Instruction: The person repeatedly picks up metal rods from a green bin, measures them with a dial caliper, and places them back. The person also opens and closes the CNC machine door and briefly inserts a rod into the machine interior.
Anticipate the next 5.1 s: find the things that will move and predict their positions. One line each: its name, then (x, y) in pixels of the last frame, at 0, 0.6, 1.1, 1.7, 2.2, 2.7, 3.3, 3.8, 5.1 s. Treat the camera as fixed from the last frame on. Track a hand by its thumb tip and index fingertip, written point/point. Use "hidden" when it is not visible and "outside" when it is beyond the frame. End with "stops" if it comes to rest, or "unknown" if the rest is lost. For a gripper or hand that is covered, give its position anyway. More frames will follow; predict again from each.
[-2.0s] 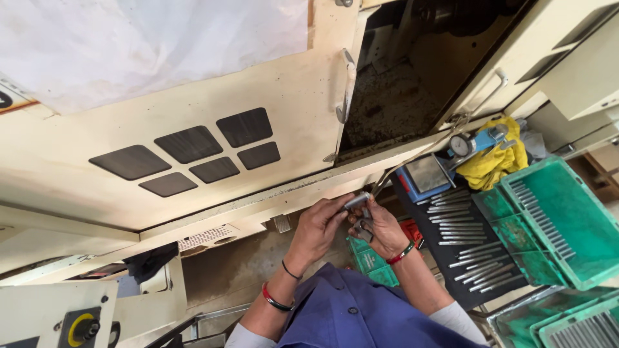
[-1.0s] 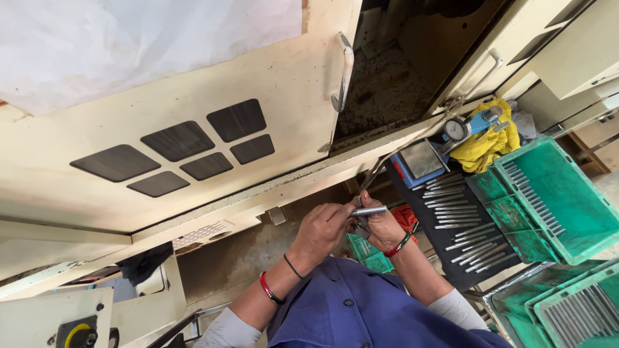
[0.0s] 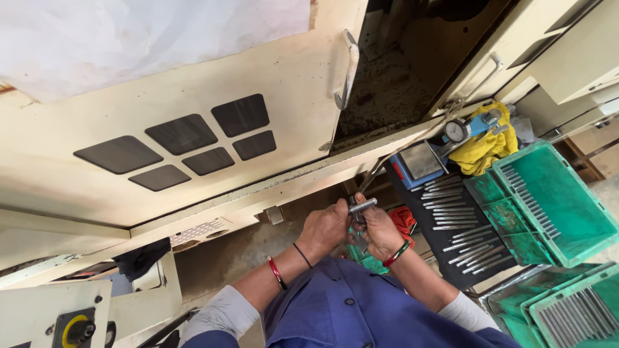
short machined steel rod: (362, 206) (368, 228) (370, 242) (374, 221) (376, 228) (378, 233) (375, 228) (326, 195) (372, 225)
small steel snap gauge: (357, 218) (364, 240) (364, 253) (368, 228) (365, 220) (366, 223) (382, 219) (374, 222) hidden
square steel snap gauge: hidden hidden hidden hidden hidden hidden (399, 202) (361, 199) (368, 229)
left hand: (348, 215)/(341, 212) (359, 241)/(353, 230) (360, 252)/(357, 247) (366, 236)/(358, 227) (382, 246)/(364, 233) (382, 246)/(369, 244) (368, 229)/(370, 216) (352, 206)/(334, 213) (356, 229)/(356, 221)
right hand: (362, 195)/(356, 210) (359, 209)/(351, 228) (360, 219)/(353, 243) (365, 199)/(365, 212) (365, 204)/(360, 215) (371, 202)/(367, 212) (403, 186)/(401, 209) (387, 201)/(368, 198) (376, 201)/(368, 229)

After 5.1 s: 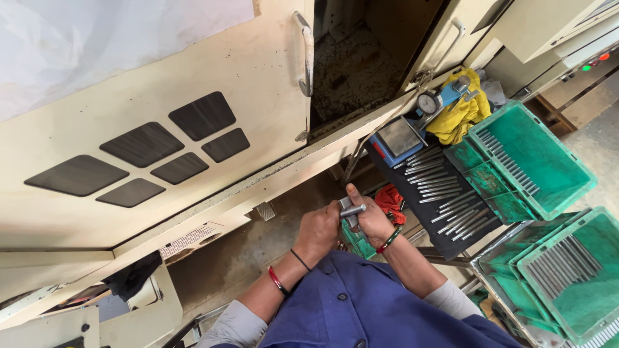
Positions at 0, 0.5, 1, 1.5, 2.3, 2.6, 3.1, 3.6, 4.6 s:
short machined steel rod: (352, 211) (358, 223) (387, 246) (414, 226) (480, 161) (522, 141) hidden hidden hidden
square steel snap gauge: (350, 215) (353, 226) (374, 249) (401, 229) (464, 191) stops
left hand: (337, 217)/(336, 210) (350, 242)/(345, 230) (395, 258)/(376, 256) (418, 228)/(411, 233) (471, 169)/(468, 164) (512, 152)/(512, 145) (495, 153)/(490, 149) (493, 146)/(487, 151) (413, 174)/(413, 174)
right hand: (352, 186)/(348, 216) (349, 198)/(348, 222) (373, 227)/(366, 233) (418, 214)/(402, 220) (501, 171)/(506, 169) (527, 154)/(529, 154) (527, 157)/(522, 150) (534, 153)/(531, 148) (523, 162)/(521, 161)

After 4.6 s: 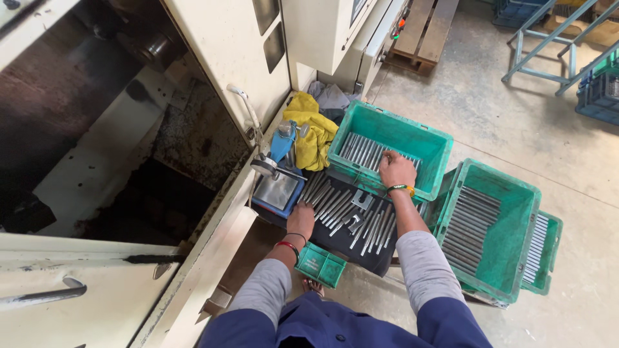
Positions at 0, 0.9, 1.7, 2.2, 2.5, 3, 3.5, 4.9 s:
plain steel rod: hidden (312, 244) (99, 318) (88, 289) (115, 269) hidden hidden hidden
left hand: (307, 210)/(308, 209) (310, 253)/(313, 253) outside (48, 316)/(18, 297) (54, 295)/(46, 293) (54, 293)/(43, 294) (57, 293)/(47, 296) (68, 286)/(56, 289)
right hand: (385, 156)/(384, 154) (313, 229)/(317, 223) (60, 306)/(54, 304) (88, 268)/(86, 259) (96, 267)/(111, 264) (105, 264)/(102, 253) (99, 273)/(97, 262) (91, 278)/(85, 265)

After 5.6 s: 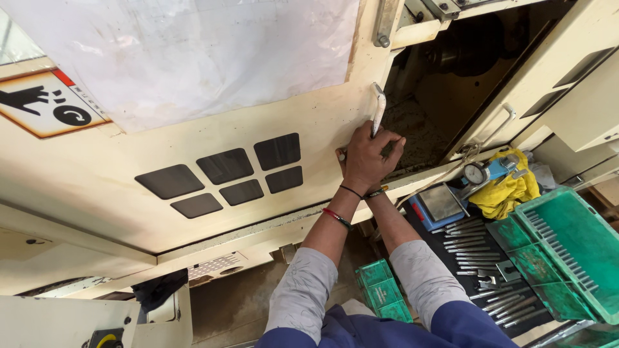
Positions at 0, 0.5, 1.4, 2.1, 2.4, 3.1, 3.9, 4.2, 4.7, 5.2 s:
right hand: (338, 155)/(348, 143) (338, 155)/(345, 148) (339, 156)/(343, 148) (348, 149)/(379, 124) (342, 157)/(376, 124) (340, 156)/(371, 123) (336, 159)/(353, 135) (337, 161)/(353, 137) stops

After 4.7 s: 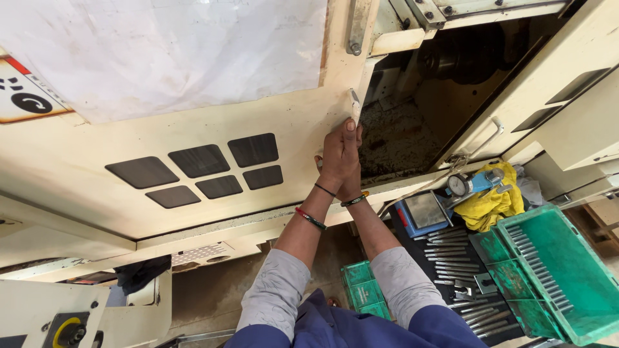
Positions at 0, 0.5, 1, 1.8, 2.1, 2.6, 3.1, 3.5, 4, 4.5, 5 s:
right hand: (317, 163)/(337, 141) (320, 164)/(333, 143) (318, 164)/(334, 144) (318, 164)/(331, 150) (317, 165)/(329, 151) (316, 166)/(327, 157) (317, 164)/(327, 156) (317, 166)/(326, 156) (332, 157)/(330, 156) (316, 163)/(323, 162) (317, 165)/(323, 162)

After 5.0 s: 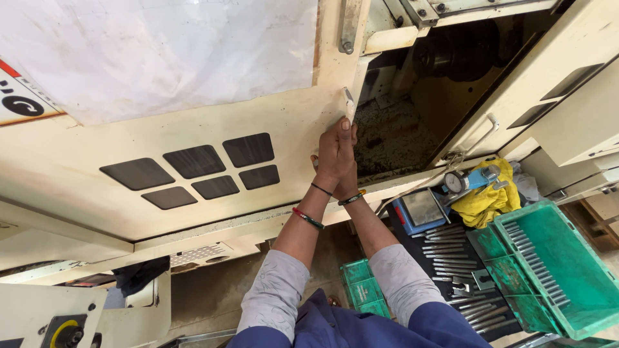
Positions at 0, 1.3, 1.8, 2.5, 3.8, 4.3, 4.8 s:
plain steel rod: hidden hidden hidden (238, 161) (205, 123) (184, 136) (187, 144)
cream sliding machine door: (187, 108) (181, 108) (120, 114) outside outside stops
shiny turned steel rod: hidden hidden hidden (136, 85) (157, 79) (138, 80) (130, 74)
left hand: (347, 121)/(352, 139) (342, 122)/(347, 140) (282, 133)/(294, 156) (68, 196)/(106, 200) (17, 208)/(52, 216) (18, 206)/(53, 216) (11, 211)/(48, 221)
right hand: (313, 164)/(319, 160) (309, 165)/(321, 149) (287, 186)/(284, 179) (243, 149)/(252, 138) (209, 98)/(224, 89) (184, 103)/(197, 94) (182, 115)/(195, 94)

